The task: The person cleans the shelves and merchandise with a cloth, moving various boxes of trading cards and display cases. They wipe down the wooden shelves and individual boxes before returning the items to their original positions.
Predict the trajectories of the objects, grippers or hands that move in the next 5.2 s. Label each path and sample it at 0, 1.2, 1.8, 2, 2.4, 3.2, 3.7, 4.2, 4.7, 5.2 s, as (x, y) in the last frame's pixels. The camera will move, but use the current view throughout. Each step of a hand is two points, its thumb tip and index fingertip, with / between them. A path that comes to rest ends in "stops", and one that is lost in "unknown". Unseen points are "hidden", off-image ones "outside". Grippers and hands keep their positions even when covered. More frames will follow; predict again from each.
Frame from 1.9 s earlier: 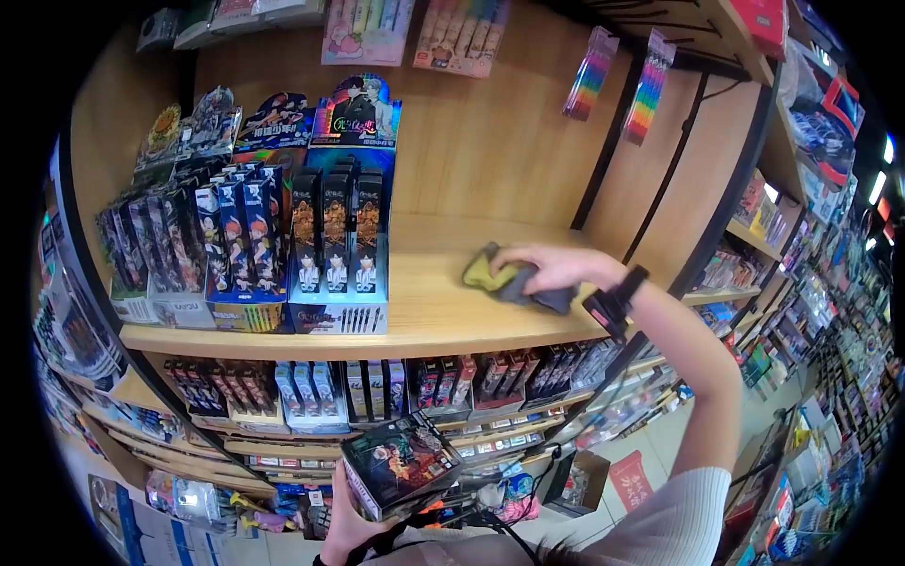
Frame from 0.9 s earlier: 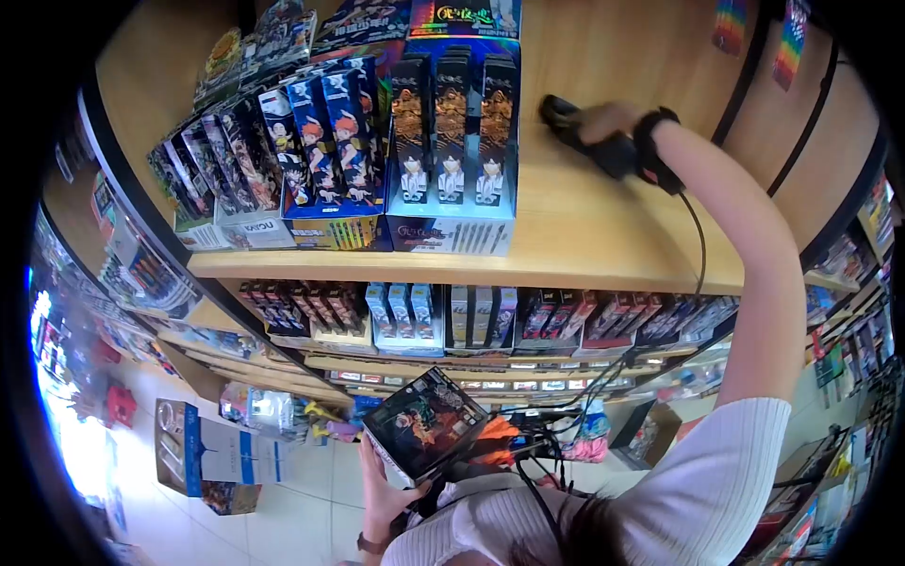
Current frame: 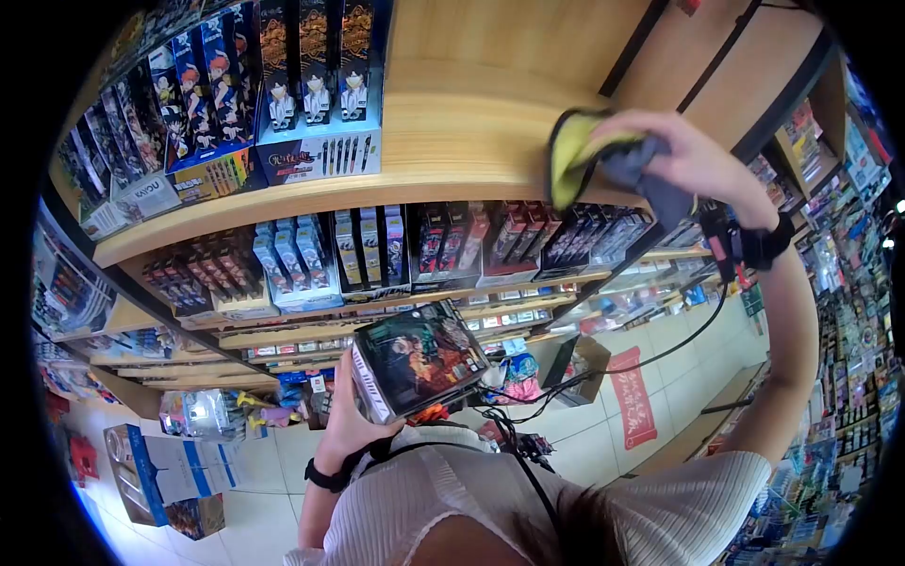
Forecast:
grey and yellow cleaning cloth: (611, 163) (510, 75) (658, 243) (619, 309) (513, 371) (549, 386) (536, 416) (531, 403) (524, 402) (511, 398)
black anime-printed box: (419, 359) (335, 368) (403, 356) (430, 356) (488, 380) (716, 241) (558, 92) (541, 102) (547, 100) (565, 107)
left hand: (402, 418)/(350, 345) (354, 439)/(276, 376) (391, 421)/(329, 340) (412, 413)/(360, 332) (469, 411)/(463, 344) (680, 292)/(666, 104) (561, 79)/(565, 75) (641, 106)/(616, 42) (623, 77)/(574, 22) (641, 108)/(571, 27)
right hand: (646, 165)/(597, 135) (509, 78)/(494, 68) (653, 238)/(638, 206) (622, 305)/(625, 270) (513, 379)/(519, 347) (554, 367)/(563, 349) (548, 403)/(556, 388) (540, 391)/(547, 379) (535, 388)/(541, 375) (518, 382)/(522, 368)

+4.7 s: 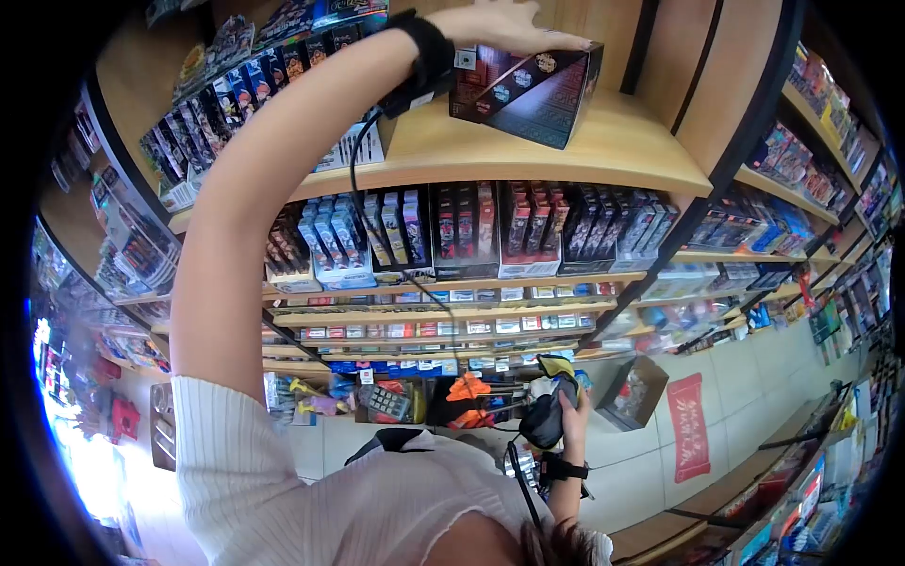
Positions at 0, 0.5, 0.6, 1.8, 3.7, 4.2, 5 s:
grey and yellow cleaning cloth: (549, 403) (536, 397) (535, 397) (544, 401) (452, 448) (423, 457) (438, 466)
black anime-printed box: (526, 91) (531, 91) (528, 92) (554, 65) hidden hidden hidden
left hand: (579, 54)/(542, 19) (592, 75)/(525, 23) (589, 73)/(524, 25) (560, 77)/(507, 15) (300, 352)/(314, 344) (365, 432)/(367, 431) (369, 398)/(361, 395)
right hand: (560, 389)/(571, 377) (543, 381)/(550, 367) (541, 382)/(549, 369) (552, 388)/(561, 376) (456, 439)/(470, 424) (422, 455)/(434, 444) (438, 468)/(448, 462)

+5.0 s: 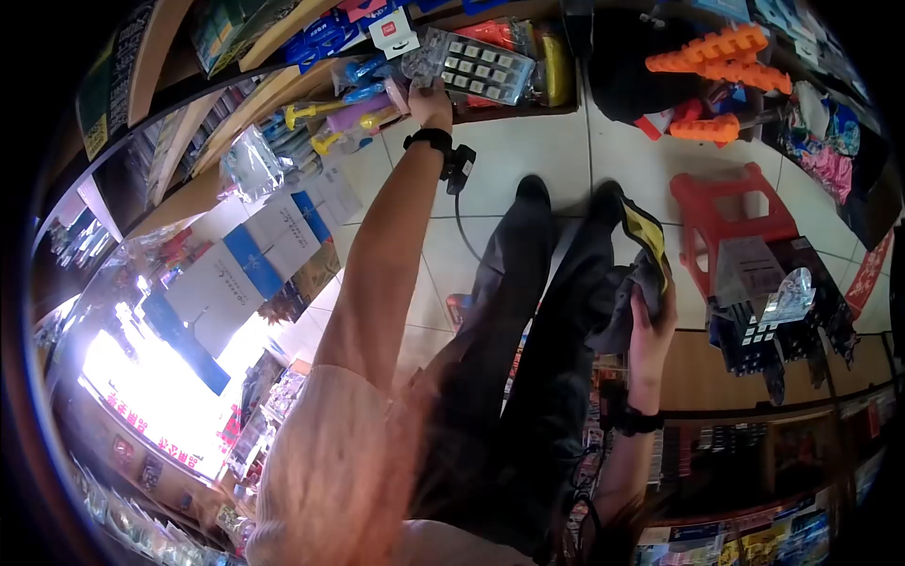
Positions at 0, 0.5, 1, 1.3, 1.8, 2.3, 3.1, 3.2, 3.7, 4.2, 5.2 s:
grey and yellow cleaning cloth: (632, 272) (636, 286) (670, 342) outside outside outside hidden hidden hidden hidden hidden
grey-blue Kayou display box with rounded header: (475, 68) (464, 86) (317, 453) hidden hidden hidden hidden hidden hidden hidden hidden
left hand: (439, 75)/(419, 75) (423, 104)/(421, 107) (272, 312)/(278, 316) unknown
right hand: (635, 284)/(655, 259) (639, 294)/(661, 265) (678, 350)/(719, 294) outside unknown

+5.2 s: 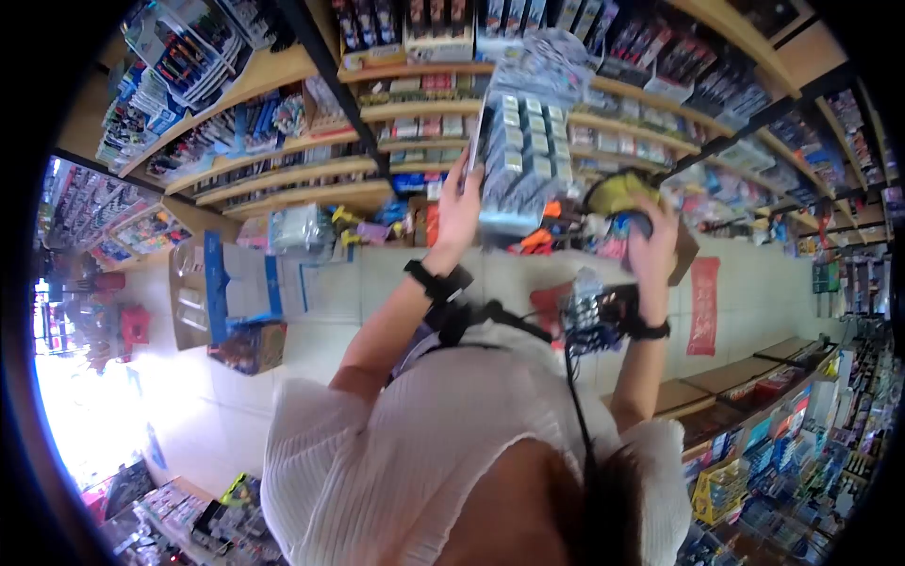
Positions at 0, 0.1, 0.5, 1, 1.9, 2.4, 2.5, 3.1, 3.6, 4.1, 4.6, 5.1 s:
grey and yellow cleaning cloth: (622, 207) (632, 241) (602, 221) (674, 258) (676, 230) (674, 229) (670, 230) (593, 302) (599, 359) (563, 364) (575, 352) (635, 307)
grey-blue Kayou display box with rounded header: (526, 141) (567, 130) (784, 24) outside outside outside hidden hidden hidden hidden hidden hidden
light blue display box of slim packs: (588, 301) (588, 301) (588, 301) (588, 301) (588, 301) (588, 301) (588, 301) (588, 301) (588, 301) (591, 300) (600, 269) (687, 234)
left hand: (479, 164)/(467, 146) (502, 148)/(492, 124) outside/(741, 6) outside outside (774, 31)/(763, 5) (809, 92)/(810, 77) (601, 301)/(607, 284) (563, 307)/(559, 302) (579, 304)/(572, 300) (584, 263)/(571, 265) (686, 207)/(665, 204)
right hand: (635, 221)/(634, 193) (633, 235)/(635, 212) (618, 229)/(625, 206) (685, 263)/(690, 247) (682, 239)/(688, 220) (676, 239)/(686, 226) (671, 239)/(681, 225) (592, 299)/(604, 290) (604, 368)/(607, 370) (566, 372)/(569, 375) (579, 359)/(583, 362) (659, 290)/(660, 291)

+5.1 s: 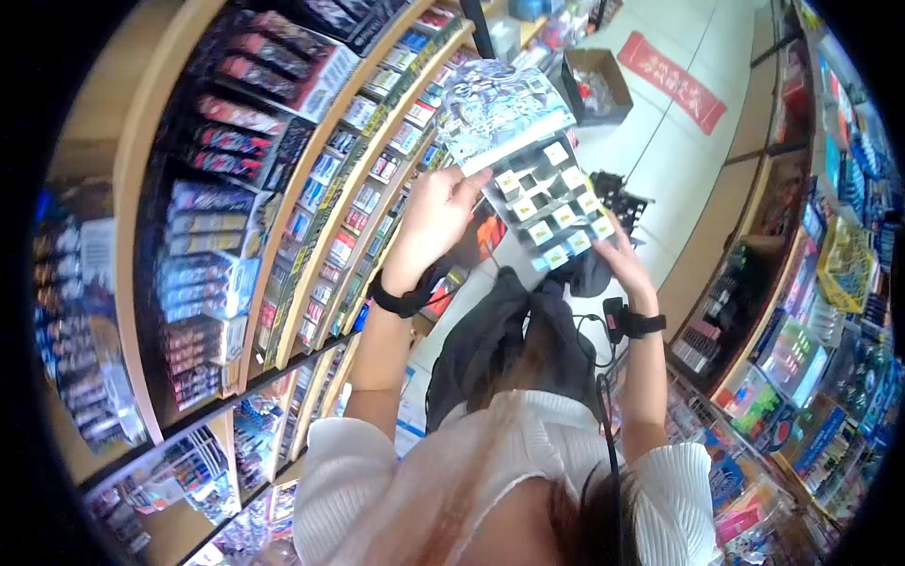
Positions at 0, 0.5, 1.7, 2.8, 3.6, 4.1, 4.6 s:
grey and yellow cleaning cloth: (587, 272) (562, 299) (542, 273) (575, 265) (517, 270) (441, 233) (457, 250)
light blue display box of slim packs: (534, 173) (575, 172) (575, 138) (496, 112) (499, 131) (542, 150) (517, 152)
slim blue-grey pack: hidden hidden hidden (510, 20) (519, 52) (583, 134) (599, 228)
left hand: (486, 168)/(471, 188) (494, 197)/(442, 123) (496, 228)/(494, 202) (444, 171)/(461, 147) (465, 191)/(487, 170) (477, 213)/(477, 181) (464, 220)/(448, 187)
right hand: (589, 235)/(600, 209) (586, 258)/(582, 230) (607, 310)/(554, 290) (589, 201)/(585, 188) (645, 127)/(631, 105) (597, 140)/(571, 104) (682, 217)/(687, 201)

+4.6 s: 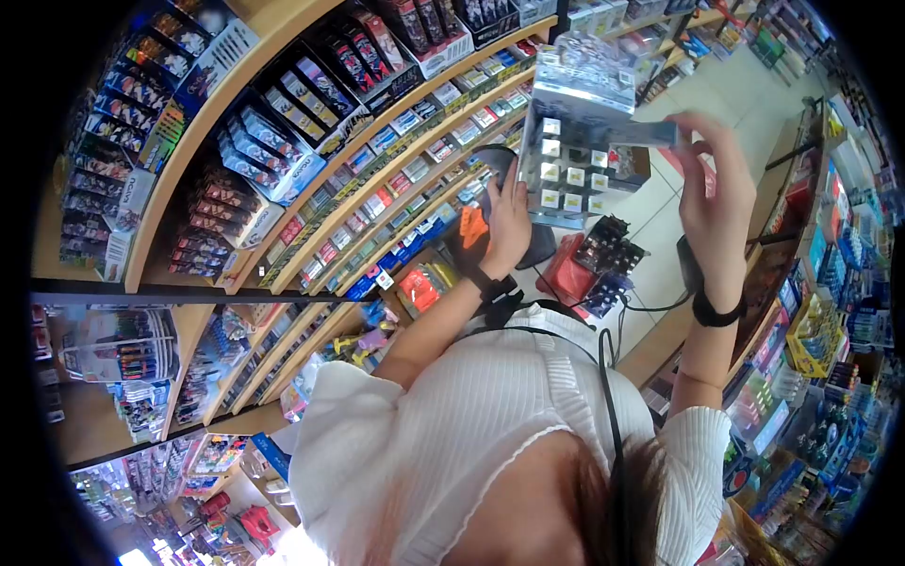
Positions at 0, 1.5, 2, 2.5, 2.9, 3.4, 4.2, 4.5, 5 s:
grey and yellow cleaning cloth: (506, 205) (406, 168) (352, 101) (369, 160) (391, 217) (404, 204) (568, 245) (603, 290) (604, 350)
light blue display box of slim packs: (577, 141) (473, 23) outside outside outside outside hidden hidden hidden
slim blue-grey pack: (643, 134) (559, 145) hidden hidden hidden hidden hidden hidden hidden
left hand: (521, 182)/(515, 157) (428, 109)/(405, 93) outside/(278, 9) (331, 149)/(343, 128) (354, 187)/(370, 178) (378, 192)/(393, 188) (558, 217)/(563, 224) (606, 279)/(605, 275) (583, 299)/(584, 288)
right hand: (680, 143)/(680, 115) (498, 158)/(582, 49) outside outside outside outside (557, 262)/(564, 248) (605, 303)/(596, 301) (614, 362)/(603, 366)

